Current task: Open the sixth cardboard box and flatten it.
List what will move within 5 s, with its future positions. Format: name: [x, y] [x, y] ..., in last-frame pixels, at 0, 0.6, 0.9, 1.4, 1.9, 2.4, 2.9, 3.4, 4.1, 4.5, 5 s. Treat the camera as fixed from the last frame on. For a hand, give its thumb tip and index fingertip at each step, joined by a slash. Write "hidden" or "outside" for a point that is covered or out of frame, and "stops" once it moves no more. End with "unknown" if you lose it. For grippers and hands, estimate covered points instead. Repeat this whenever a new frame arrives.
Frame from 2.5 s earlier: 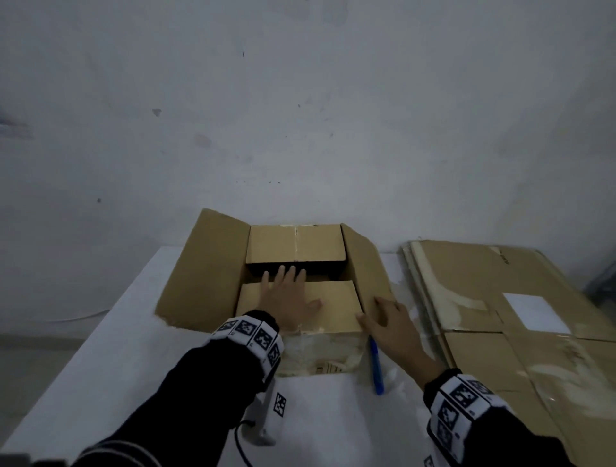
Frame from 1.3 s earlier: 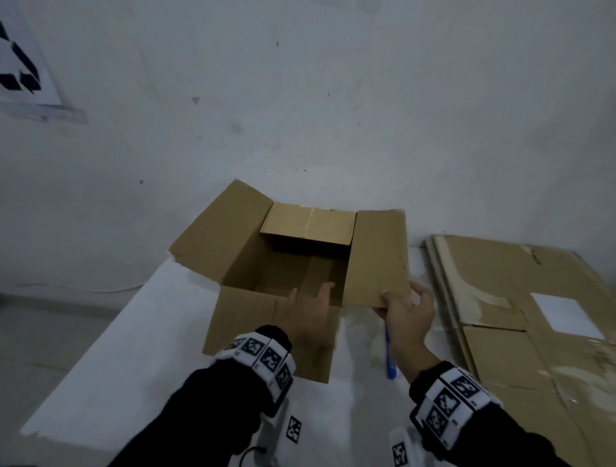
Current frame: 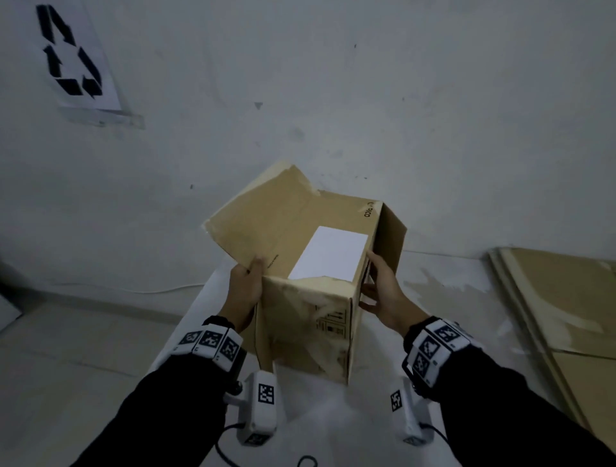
brown cardboard box with white label: [310, 274] [305, 274] [302, 274] [317, 280] [307, 279] [308, 284] [309, 283] [316, 284] [327, 274] [322, 272] [332, 307]
left hand: [261, 254]/[272, 265] [264, 255]/[275, 257] [260, 254]/[272, 265] [258, 255]/[265, 252] [256, 253]/[261, 252] [333, 269]/[324, 206] [326, 265]/[322, 232] [333, 271]/[330, 237] [337, 240]/[334, 195] [293, 243]/[313, 200] [309, 283]/[310, 251]
right hand: [367, 249]/[365, 254] [366, 254]/[353, 299] [356, 261]/[350, 296] [365, 260]/[377, 279] [414, 245]/[400, 252] [346, 250]/[336, 233] [365, 255]/[349, 256] [373, 248]/[366, 263] [351, 275]/[377, 255] [374, 262]/[374, 265] [378, 305]/[386, 308]

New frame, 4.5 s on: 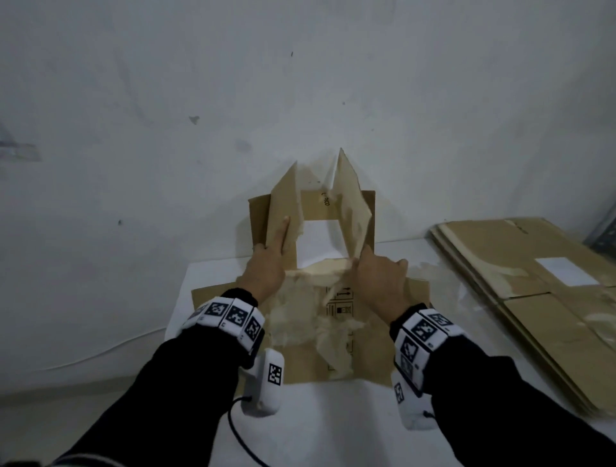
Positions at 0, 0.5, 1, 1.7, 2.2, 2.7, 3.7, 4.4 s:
brown cardboard box with white label: [313, 284] [322, 316] [321, 323] [316, 324] [321, 317] [321, 327] [322, 337] [321, 349]
left hand: [273, 260]/[287, 211] [293, 299]/[286, 265] [258, 303]/[249, 300] [294, 279]/[282, 264] [301, 271]/[292, 258] [303, 301]/[296, 291] [305, 347]/[293, 328] [293, 384]/[279, 359]
right hand: [361, 261]/[363, 264] [364, 301]/[372, 302] [360, 300]/[372, 284] [293, 272]/[292, 265] [330, 264]/[334, 253] [304, 307]/[303, 302] [312, 350]/[316, 335] [350, 373]/[362, 347]

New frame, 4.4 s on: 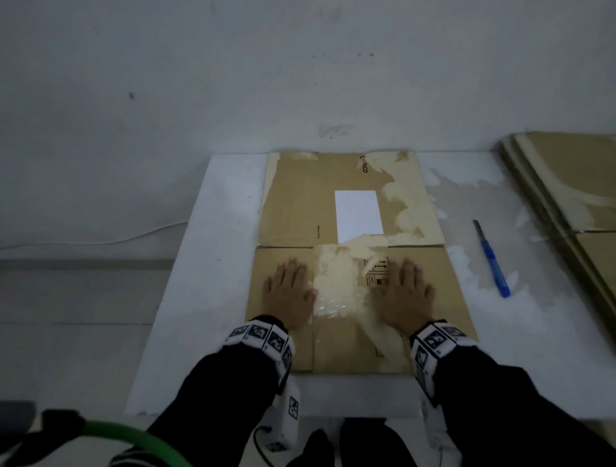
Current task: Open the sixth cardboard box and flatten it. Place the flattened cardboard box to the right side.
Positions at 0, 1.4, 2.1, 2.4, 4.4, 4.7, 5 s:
brown cardboard box with white label: [346, 258] [419, 250] outside outside [557, 209] stops
left hand: [314, 286]/[301, 261] [323, 259]/[323, 239] [605, 258]/[610, 243] outside unknown
right hand: [374, 285]/[392, 262] [561, 266]/[558, 289] outside outside unknown

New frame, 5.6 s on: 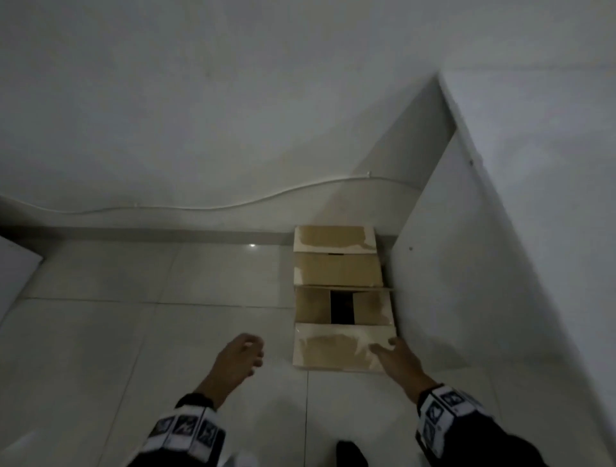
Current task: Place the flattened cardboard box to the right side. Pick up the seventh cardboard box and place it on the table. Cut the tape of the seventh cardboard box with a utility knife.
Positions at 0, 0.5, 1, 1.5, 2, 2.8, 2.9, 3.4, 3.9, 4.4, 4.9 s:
taped cardboard box with shipping label: [343, 325] [345, 330] [313, 318] outside hidden outside outside outside outside outside outside
left hand: [261, 344]/[262, 348] [306, 344]/[302, 343] [252, 331]/[253, 322] outside unknown
right hand: [371, 345]/[390, 340] [371, 337]/[388, 332] [355, 326]/[385, 326] [396, 61]/[486, 61] unknown

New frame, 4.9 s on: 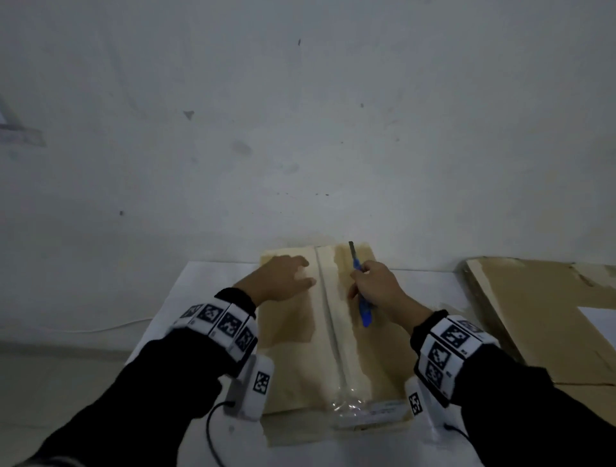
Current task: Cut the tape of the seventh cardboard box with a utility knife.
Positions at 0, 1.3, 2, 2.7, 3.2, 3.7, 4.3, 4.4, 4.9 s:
blue utility knife: [360, 284] [322, 273] [323, 272] [325, 274] [326, 274] [333, 274] [336, 272] [333, 270] [314, 249]
left hand: [316, 277]/[306, 258] [307, 249]/[309, 253] stops
right hand: [352, 270]/[354, 279] [319, 267]/[320, 271] [321, 267]/[322, 269] [319, 270]/[321, 271] [322, 274]/[321, 275] [326, 268]/[334, 275] [328, 259]/[335, 270] [325, 260]/[331, 269] [319, 264]/[322, 255]

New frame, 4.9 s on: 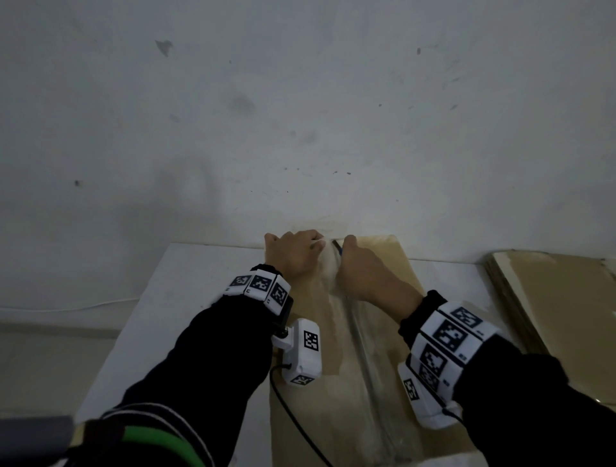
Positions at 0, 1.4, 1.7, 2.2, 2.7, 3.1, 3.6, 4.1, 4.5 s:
taped cardboard box with shipping label: [358, 351] [359, 351] [357, 352] [356, 352] [357, 351] [353, 355] [364, 368] [363, 366] [367, 352]
blue utility knife: [339, 249] [340, 265] [340, 267] [340, 284] [353, 318] [354, 321] [363, 328] [375, 375] [387, 403]
left hand: [321, 238]/[322, 241] [321, 238]/[324, 239] [320, 239]/[324, 239] [322, 239]/[324, 239] [322, 240]/[323, 233] [335, 324]/[333, 281] [361, 392]/[337, 329] [360, 387]/[336, 323] [357, 366]/[335, 311]
right hand: [342, 265]/[344, 252] [345, 278]/[344, 267] [343, 284]/[344, 273] [340, 300]/[343, 287] [354, 337]/[350, 321] [354, 331]/[360, 330] [364, 336]/[373, 340] [379, 383]/[375, 375] [398, 416]/[388, 404]

